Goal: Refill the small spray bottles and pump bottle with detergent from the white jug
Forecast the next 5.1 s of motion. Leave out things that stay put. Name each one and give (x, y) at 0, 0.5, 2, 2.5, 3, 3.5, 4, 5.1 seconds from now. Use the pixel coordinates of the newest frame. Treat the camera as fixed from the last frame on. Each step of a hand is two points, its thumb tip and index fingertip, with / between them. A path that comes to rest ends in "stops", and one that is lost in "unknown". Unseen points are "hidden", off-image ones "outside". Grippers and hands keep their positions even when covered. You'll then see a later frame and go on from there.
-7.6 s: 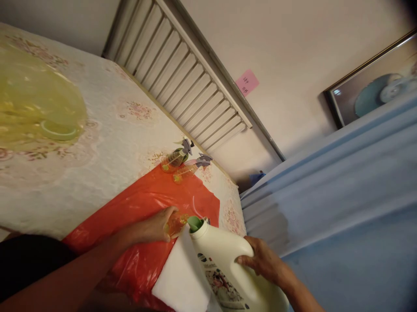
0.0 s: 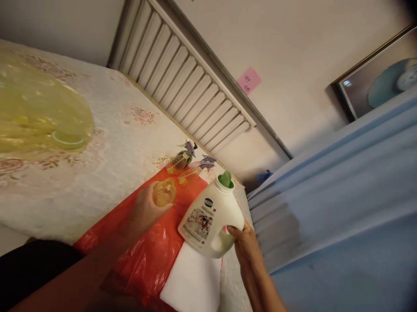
white detergent jug: (211, 220) (183, 195) (177, 190) stops
yellow spray bottle: (164, 193) hidden (169, 242) (170, 242) stops
grey trigger spray head with tube: hidden hidden (213, 225) (210, 223) (222, 217) (252, 227) (251, 233) (195, 225)
right hand: (227, 227)/(228, 215) (196, 206)/(200, 197) (218, 226)/(220, 222) (214, 226)/(213, 223) (223, 218)/(223, 214) (256, 231)/(253, 222) (260, 241)/(254, 237) (202, 232)/(200, 232)

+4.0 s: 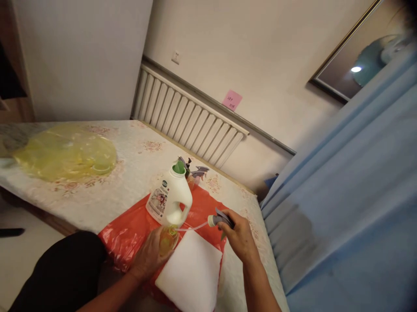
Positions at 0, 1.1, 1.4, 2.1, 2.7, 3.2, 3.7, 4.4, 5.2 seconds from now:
grey trigger spray head with tube: (219, 219) (176, 217) (176, 218) (175, 223) (174, 221) (174, 220) (174, 221) (180, 226) (177, 229)
left hand: (172, 245)/(165, 226) (170, 247)/(164, 225) (170, 247)/(164, 226) (170, 247)/(164, 226) (171, 246)/(165, 226) (173, 235)/(169, 223) (174, 231)/(174, 234) (175, 232)/(177, 231) (174, 231)/(178, 225)
right hand: (222, 223)/(216, 220) (179, 220)/(178, 221) (180, 222)/(178, 222) (177, 227)/(177, 226) (177, 227)/(177, 224) (176, 228)/(178, 224) (176, 227)/(177, 224) (185, 223)/(170, 222) (181, 222)/(173, 224)

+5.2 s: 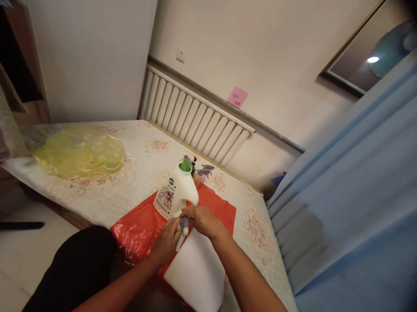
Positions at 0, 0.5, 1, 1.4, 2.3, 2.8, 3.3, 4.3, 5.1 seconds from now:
grey trigger spray head with tube: (184, 225) (179, 222) (181, 215) (183, 217) (183, 223) (180, 225) (180, 222) (185, 227) (182, 215)
left hand: (181, 228)/(185, 222) (181, 230)/(183, 228) (180, 229)/(182, 225) (182, 228)/(183, 226) stops
right hand: (188, 219)/(180, 221) (188, 221)/(187, 226) (183, 223)/(187, 224) (191, 219)/(185, 210) (181, 219)/(188, 218) (179, 225)/(185, 221) (180, 222)/(187, 225) (187, 224)/(178, 220) (179, 222)/(183, 224)

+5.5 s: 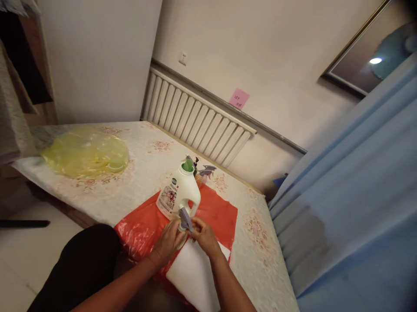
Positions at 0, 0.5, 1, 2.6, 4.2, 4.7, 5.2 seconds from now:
yellow spray bottle: (179, 237) (179, 236) (178, 238) (173, 238) (235, 204) stops
grey trigger spray head with tube: (186, 218) (185, 218) (186, 219) (185, 217) (246, 193) stops
left hand: (182, 230)/(185, 224) (180, 233)/(182, 219) (180, 233)/(182, 218) (160, 221)/(163, 219) unknown
right hand: (188, 227)/(185, 222) (179, 229)/(181, 223) (179, 229)/(181, 225) (180, 226)/(181, 225) (241, 197)/(242, 198) (242, 199)/(243, 199) (231, 222)/(228, 219)

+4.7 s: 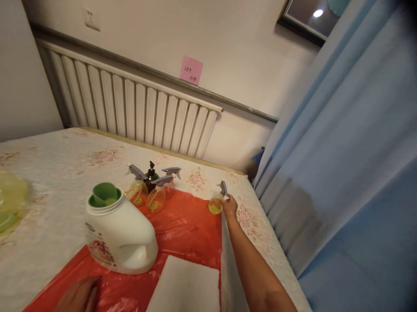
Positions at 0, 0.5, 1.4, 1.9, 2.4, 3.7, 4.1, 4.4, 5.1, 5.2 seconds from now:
yellow spray bottle: (156, 198) (156, 198) (156, 198) (156, 198) (153, 199) (161, 298) outside outside outside outside
right hand: (221, 197)/(223, 196) (211, 236)/(208, 232) (198, 288)/(191, 278) (169, 213)/(169, 205) (155, 191)/(158, 191) (180, 267)/(180, 261) (147, 311)/(144, 302) outside (133, 311)/outside outside

